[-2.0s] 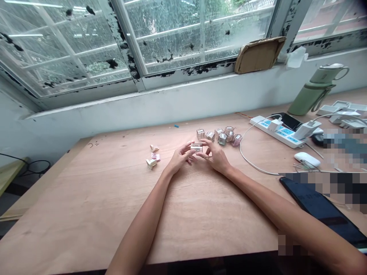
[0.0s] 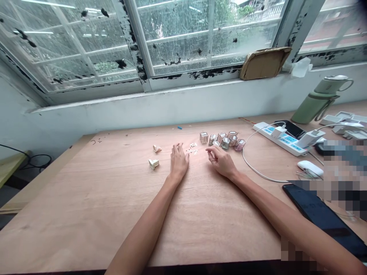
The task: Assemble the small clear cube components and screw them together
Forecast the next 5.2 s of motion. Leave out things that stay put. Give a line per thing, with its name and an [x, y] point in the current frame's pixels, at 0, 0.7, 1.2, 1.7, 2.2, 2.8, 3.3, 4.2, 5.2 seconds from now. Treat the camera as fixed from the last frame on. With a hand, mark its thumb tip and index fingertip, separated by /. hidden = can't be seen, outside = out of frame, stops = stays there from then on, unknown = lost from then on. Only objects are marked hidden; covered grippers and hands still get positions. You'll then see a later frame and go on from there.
pink plastic corner piece: hidden hidden [208, 148] [201, 153] [203, 152] [200, 152] [201, 154] [198, 155] [202, 158]
left hand: [185, 154]/[183, 143] [205, 159]/[209, 144] [207, 156]/[208, 153] [199, 149]/[199, 146] [203, 151]/[204, 147] [202, 155]/[202, 146] [203, 159]/[204, 150] [197, 160]/[202, 152] [198, 164]/[204, 156]
right hand: [210, 154]/[205, 152] [206, 165]/[199, 153] [206, 154]/[207, 144] [205, 157]/[202, 157] [205, 156]/[205, 155] [204, 159]/[202, 156] [206, 161]/[206, 160] [202, 163]/[200, 154] [204, 164]/[204, 161]

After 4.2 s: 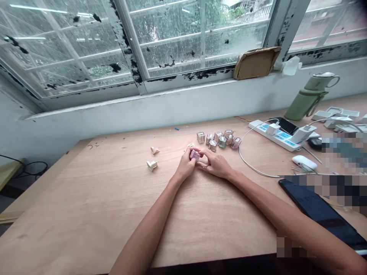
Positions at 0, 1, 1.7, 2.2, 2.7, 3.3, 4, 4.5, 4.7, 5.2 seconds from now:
pink plastic corner piece: [195, 155] [199, 158] [198, 158] [198, 159] [198, 161] [198, 161] [195, 158] [191, 154] [173, 150] [171, 147]
small clear square panel: hidden hidden hidden hidden hidden hidden hidden [197, 161] [193, 162] [188, 162]
left hand: [195, 160]/[199, 152] [196, 164]/[202, 155] [195, 164]/[201, 160] [196, 165]/[201, 161] [196, 165]/[201, 163] [195, 164]/[200, 161] [193, 161]/[198, 153] [186, 158]/[191, 153] [173, 154]/[175, 149] [174, 149]/[170, 146]
right hand: [200, 162]/[197, 154] [203, 164]/[202, 161] [200, 164]/[200, 158] [201, 165]/[202, 161] [202, 168]/[201, 163] [202, 166]/[202, 162] [200, 162]/[199, 161] [202, 160]/[201, 160] [199, 161]/[199, 163] [196, 151]/[195, 153]

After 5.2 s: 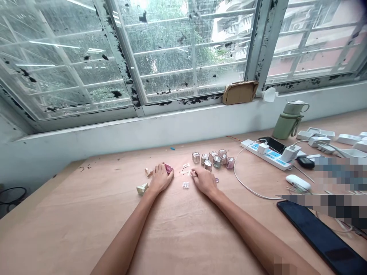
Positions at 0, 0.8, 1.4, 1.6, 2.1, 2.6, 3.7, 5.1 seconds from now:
small clear square panel: [186, 185] [186, 180] [181, 173] [183, 173] [182, 171] [184, 169] [185, 170] [178, 165]
left hand: [171, 170]/[168, 167] [188, 180]/[182, 181] [184, 172]/[180, 169] [186, 174]/[182, 171] [186, 173]/[182, 170] [186, 172]/[182, 170] [187, 172]/[186, 167] [181, 167]/[178, 164]
right hand: [194, 173]/[193, 175] [187, 170]/[187, 168] [189, 171]/[190, 171] [190, 171]/[190, 170] [189, 171]/[191, 171] [192, 170]/[191, 169] [188, 168]/[188, 164] [188, 173]/[189, 176]

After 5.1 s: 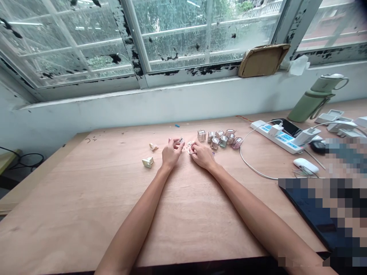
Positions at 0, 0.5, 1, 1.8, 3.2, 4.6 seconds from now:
small clear square panel: [181, 141] [180, 141] [185, 143] stops
left hand: [184, 143]/[180, 141] [184, 143]/[180, 141] [187, 146]/[183, 142] [190, 148]/[186, 145] [187, 146]/[183, 142] [187, 147]/[184, 141]
right hand: [190, 150]/[191, 153] [190, 154]/[187, 153] [192, 150]/[191, 149] [194, 143]/[195, 144] [194, 148]/[190, 145] [194, 146]/[190, 143]

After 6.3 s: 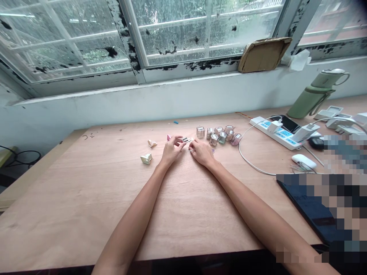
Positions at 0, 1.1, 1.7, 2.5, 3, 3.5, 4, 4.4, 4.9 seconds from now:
right hand: [190, 147]/[190, 148] [191, 149]/[191, 149] [192, 144]/[192, 145] [189, 146]/[185, 143] [187, 147]/[184, 148] [186, 149]/[185, 150] [189, 144]/[187, 143] stops

